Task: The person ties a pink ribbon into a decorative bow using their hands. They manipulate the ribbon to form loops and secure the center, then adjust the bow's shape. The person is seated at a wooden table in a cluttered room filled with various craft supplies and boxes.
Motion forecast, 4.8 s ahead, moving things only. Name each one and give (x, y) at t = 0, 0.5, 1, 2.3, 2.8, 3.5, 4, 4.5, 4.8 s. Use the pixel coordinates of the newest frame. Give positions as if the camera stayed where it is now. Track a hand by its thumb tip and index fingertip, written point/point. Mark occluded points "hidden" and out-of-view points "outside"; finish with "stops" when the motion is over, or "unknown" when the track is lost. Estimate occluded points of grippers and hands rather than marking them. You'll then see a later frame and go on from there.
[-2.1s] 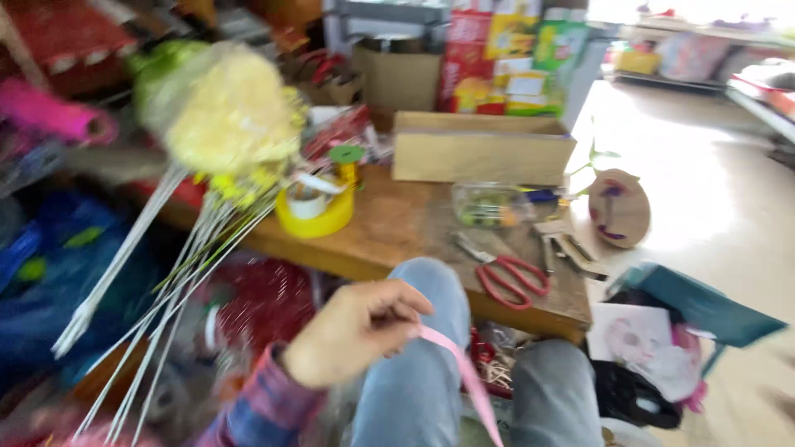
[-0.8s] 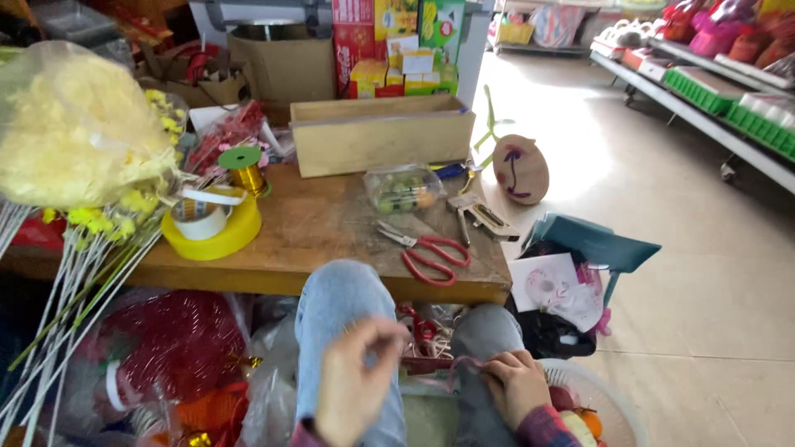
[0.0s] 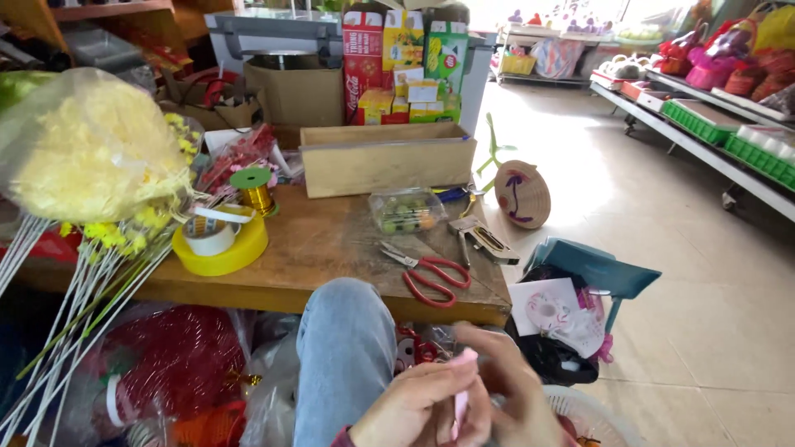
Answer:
pink ribbon: (463, 379) (515, 244) (511, 324) (466, 313) (460, 310) (458, 315) (463, 317) stops
right hand: (464, 382)/(460, 342) (702, 208)/(692, 196) (540, 257)/(524, 237) (464, 291)/(461, 302) (462, 312)/(456, 316) (458, 313)/(457, 323) (465, 306)/(462, 319) (476, 325)/(463, 318) (474, 329)/(465, 318)

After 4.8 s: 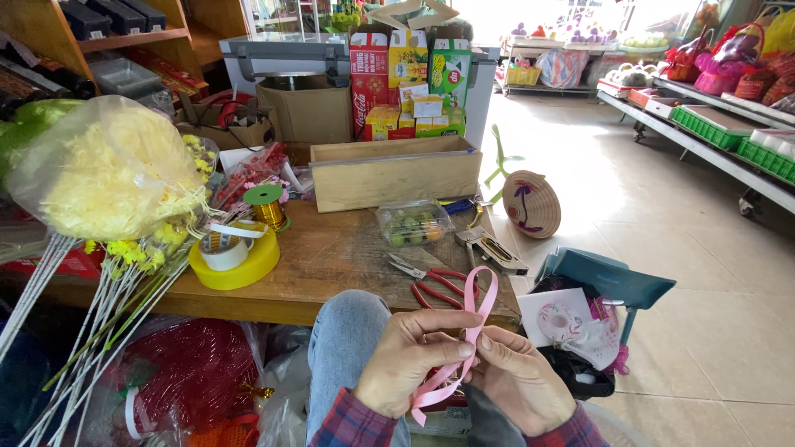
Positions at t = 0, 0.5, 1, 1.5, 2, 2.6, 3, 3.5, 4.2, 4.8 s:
pink ribbon: (472, 333) (473, 333) (477, 333) (541, 315) (549, 309) (480, 377) (464, 382) (459, 381) (445, 383) (445, 386)
left hand: (473, 353)/(480, 319) (476, 353)/(483, 317) (468, 356)/(492, 325) (403, 387)/(408, 375) (420, 403)/(440, 412) (384, 340)/(390, 329) (408, 359)/(409, 336) (417, 379)/(416, 358) (438, 401)/(439, 361) (437, 407)/(445, 365)
right hand: (481, 342)/(472, 331) (480, 341)/(472, 333) (475, 342)/(461, 328) (546, 313)/(541, 311) (559, 310)/(559, 310) (484, 375)/(474, 376) (468, 380)/(457, 379) (460, 385)/(449, 381) (448, 392)/(431, 381) (448, 398)/(433, 389)

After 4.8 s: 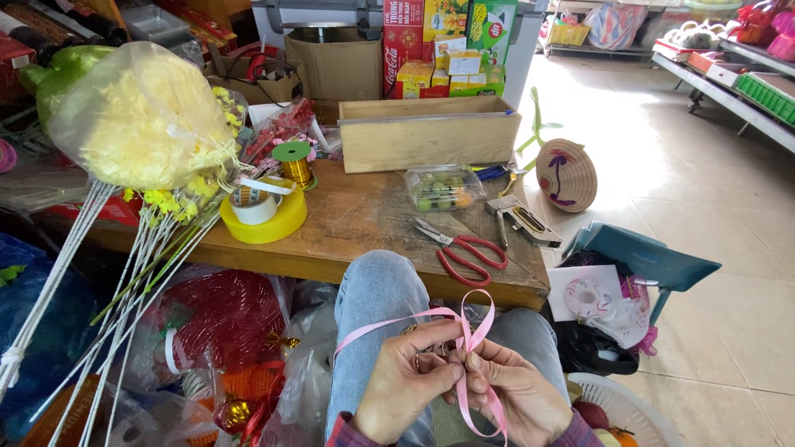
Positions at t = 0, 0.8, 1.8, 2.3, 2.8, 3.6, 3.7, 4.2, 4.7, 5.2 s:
pink ribbon: (470, 350) (480, 364) (550, 354) (508, 338) (491, 345) (485, 341) (484, 339) (540, 315) (559, 350) (531, 359)
left hand: (462, 370)/(471, 330) (450, 374)/(464, 342) (447, 381)/(464, 379) (463, 365)/(472, 325) (473, 364)/(480, 321) (466, 359)/(485, 324) (461, 357)/(489, 322) (454, 376)/(463, 376) (387, 327)/(402, 304) (426, 319)/(420, 312)
right hand: (472, 362)/(457, 352) (484, 367)/(477, 366) (559, 348)/(556, 350) (499, 351)/(498, 342) (486, 352)/(479, 336) (478, 347)/(473, 339) (479, 348)/(472, 338) (538, 312)/(541, 302) (555, 349)/(566, 341) (523, 357)/(530, 352)

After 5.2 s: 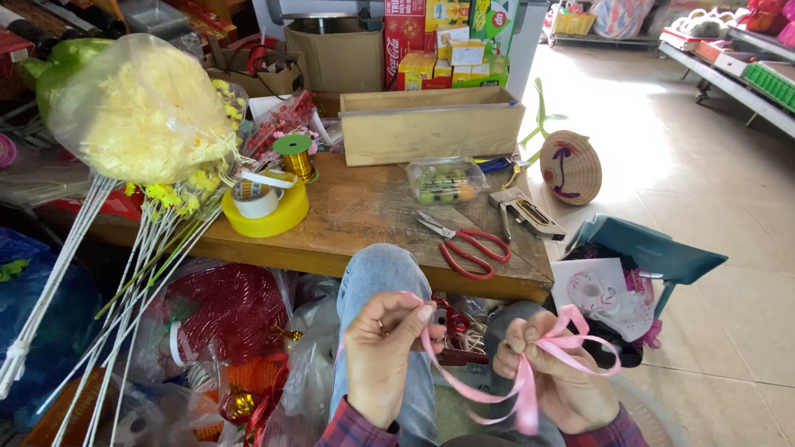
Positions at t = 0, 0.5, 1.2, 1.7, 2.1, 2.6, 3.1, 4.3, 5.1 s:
pink ribbon: (534, 350) (488, 351) (479, 349) (476, 347) (473, 348) (474, 349) (498, 328) (507, 340) (486, 346)
left hand: (428, 311)/(422, 304) (454, 345)/(458, 331) (462, 366)/(459, 328) (466, 364)/(462, 323) (468, 367)/(466, 326) (458, 369)/(468, 330) (447, 356)/(457, 331) (435, 355)/(455, 326) (468, 364)/(473, 318)
right hand: (526, 348)/(533, 344) (481, 352)/(481, 343) (470, 351)/(464, 338) (469, 350)/(458, 344) (470, 351)/(458, 340) (468, 354)/(463, 342) (535, 338)/(515, 317) (496, 350)/(497, 338) (472, 349)/(467, 346)

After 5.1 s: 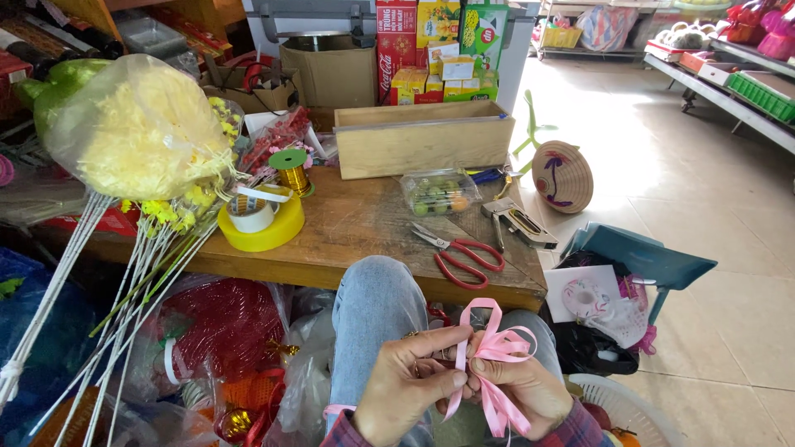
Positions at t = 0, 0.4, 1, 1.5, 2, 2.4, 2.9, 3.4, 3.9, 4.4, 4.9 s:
pink ribbon: (484, 359) (483, 361) (487, 356) (536, 332) (538, 367) (522, 358) (494, 360) (484, 363) (475, 370) stops
left hand: (467, 378)/(471, 331) (466, 379)/(474, 333) (453, 366)/(476, 330) (390, 370)/(408, 358) (391, 321)/(404, 308) (415, 328)/(389, 325) (438, 338)/(428, 336) (444, 371)/(445, 337) (458, 380)/(457, 337) (461, 382)/(461, 338) (461, 385)/(465, 344)
right hand: (471, 362)/(466, 360) (470, 362)/(463, 353) (475, 359)/(472, 348) (537, 332)/(545, 313) (525, 367)/(538, 360) (508, 357)/(514, 341) (481, 355)/(484, 340) (470, 361)/(478, 347) (461, 374)/(453, 367) (464, 376)/(448, 364) (463, 371)/(462, 362)

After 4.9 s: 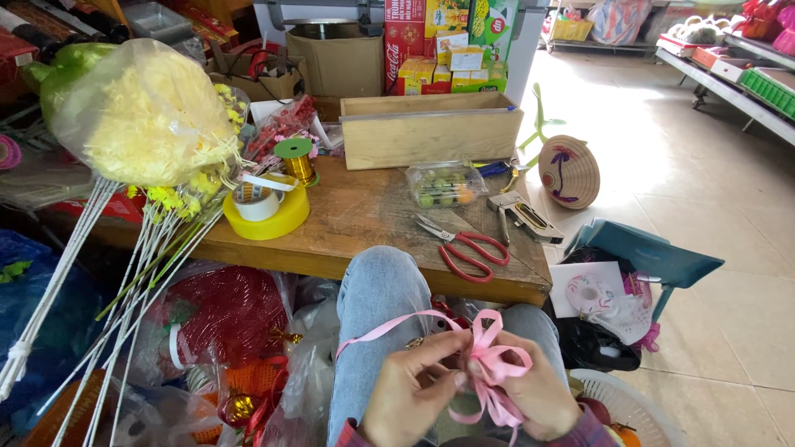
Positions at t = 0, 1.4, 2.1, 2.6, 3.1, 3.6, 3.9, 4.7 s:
pink ribbon: (484, 364) (543, 309) (543, 317) (574, 319) (504, 356) (492, 360) stops
left hand: (466, 378)/(471, 337) (456, 340)/(445, 330) (456, 329)/(461, 321) (469, 314)/(460, 311) (459, 371)/(465, 335) (472, 373)/(475, 325) (479, 373)/(480, 325) (483, 376)/(484, 326)
right hand: (468, 365)/(467, 355) (596, 304)/(556, 291) (591, 312)/(556, 299) (560, 330)/(557, 311) (488, 360)/(486, 347) (477, 362)/(472, 359) stops

